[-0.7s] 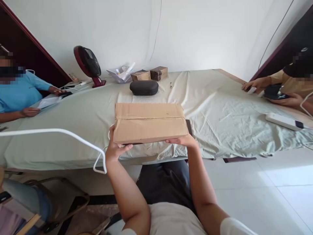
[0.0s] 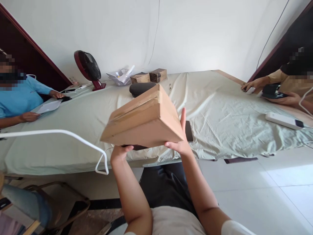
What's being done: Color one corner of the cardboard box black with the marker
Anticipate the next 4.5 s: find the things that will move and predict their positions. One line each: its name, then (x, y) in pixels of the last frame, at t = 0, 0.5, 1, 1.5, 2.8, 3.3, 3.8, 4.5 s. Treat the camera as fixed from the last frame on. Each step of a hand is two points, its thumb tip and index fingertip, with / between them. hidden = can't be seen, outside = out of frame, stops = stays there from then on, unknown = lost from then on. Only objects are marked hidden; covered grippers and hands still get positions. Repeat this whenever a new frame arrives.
cardboard box with black-colored corner: (144, 119) (147, 120) (150, 129) (146, 131) hidden (167, 129) (156, 127) (144, 131)
left hand: (132, 144)/(130, 133) (115, 131)/(112, 116) (128, 143)/(107, 121) (110, 133)/(122, 126) unknown
right hand: (165, 141)/(186, 106) (166, 142)/(175, 108) (172, 139)/(176, 110) (172, 156)/(176, 111) unknown

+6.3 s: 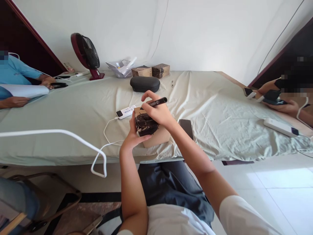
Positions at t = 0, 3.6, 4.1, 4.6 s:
cardboard box with black-colored corner: (151, 129) hidden hidden (140, 120)
black marker: (155, 103) (166, 106) hidden hidden
right hand: (141, 103)/(142, 104) (166, 107)/(164, 107) (169, 111)/(169, 118) (163, 114)/(166, 121)

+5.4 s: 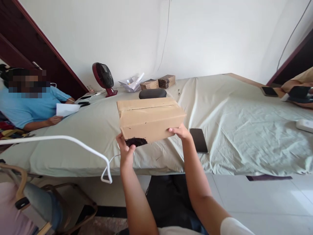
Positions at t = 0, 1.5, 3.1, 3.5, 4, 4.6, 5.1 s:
cardboard box with black-colored corner: (151, 121) (158, 124) (162, 120) (163, 120) (163, 121) (163, 120) (157, 120)
left hand: (136, 144)/(126, 129) (142, 136)/(133, 128) (143, 151)/(140, 127) (147, 151)/(147, 130) (147, 150)/(146, 132) (152, 151)/(147, 129) (156, 151)/(149, 130)
right hand: (167, 131)/(162, 118) (177, 131)/(175, 119) (185, 128)/(180, 124) (185, 128)/(181, 124) (186, 128)/(181, 124) (186, 127)/(180, 124) (184, 123)/(170, 124)

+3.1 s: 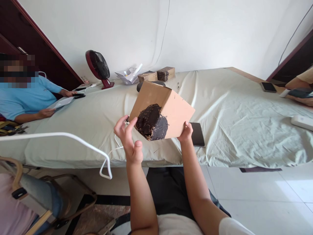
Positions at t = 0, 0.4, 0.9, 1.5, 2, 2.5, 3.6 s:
cardboard box with black-colored corner: (161, 112) (161, 113) (161, 113) (161, 112) (155, 112) (155, 121) (151, 112)
left hand: (140, 143)/(138, 118) (145, 143)/(145, 122) (144, 142)/(144, 125) (149, 143)/(144, 121) (154, 143)/(147, 122) (147, 137)/(141, 125) (159, 129)/(112, 117)
right hand: (184, 121)/(179, 118) (184, 121)/(179, 117) (184, 121)/(179, 117) (184, 120)/(179, 117) (183, 116)/(168, 117) (179, 117)/(169, 120) (173, 127)/(164, 121)

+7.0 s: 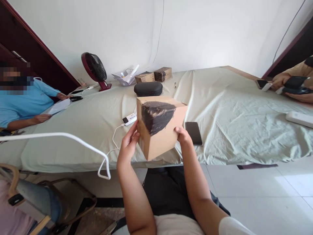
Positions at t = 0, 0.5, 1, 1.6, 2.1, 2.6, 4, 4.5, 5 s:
cardboard box with black-colored corner: (160, 126) (150, 122) (150, 121) (148, 127) (150, 129) (152, 131) (140, 127) (141, 128) (144, 128)
black marker: hidden hidden hidden (179, 125) hidden hidden (171, 125) (172, 129) (182, 117)
left hand: (139, 131)/(137, 120) (134, 132)/(135, 120) (135, 130)/(137, 121) (138, 141)/(130, 121) unknown
right hand: (174, 126)/(166, 120) (159, 139)/(167, 106) (159, 139)/(166, 105) (162, 133)/(159, 113) unknown

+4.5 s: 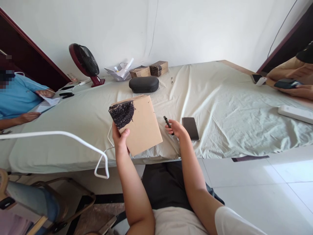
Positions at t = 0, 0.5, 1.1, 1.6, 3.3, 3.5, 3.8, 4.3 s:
cardboard box with black-colored corner: (137, 125) (140, 125) (150, 123) (151, 126) hidden hidden hidden (130, 123)
black marker: (169, 125) (180, 112) (186, 124) (175, 128) (164, 119) (163, 120) (161, 119) hidden
left hand: (129, 129)/(118, 115) (135, 132)/(118, 115) (147, 142)/(131, 115) (145, 145)/(132, 117) unknown
right hand: (168, 121)/(168, 122) (178, 114)/(172, 112) (175, 119)/(174, 119) (162, 124)/(162, 126) (170, 123)/(167, 119) (167, 124)/(164, 120) (164, 123)/(162, 120) (154, 115)/(155, 115)

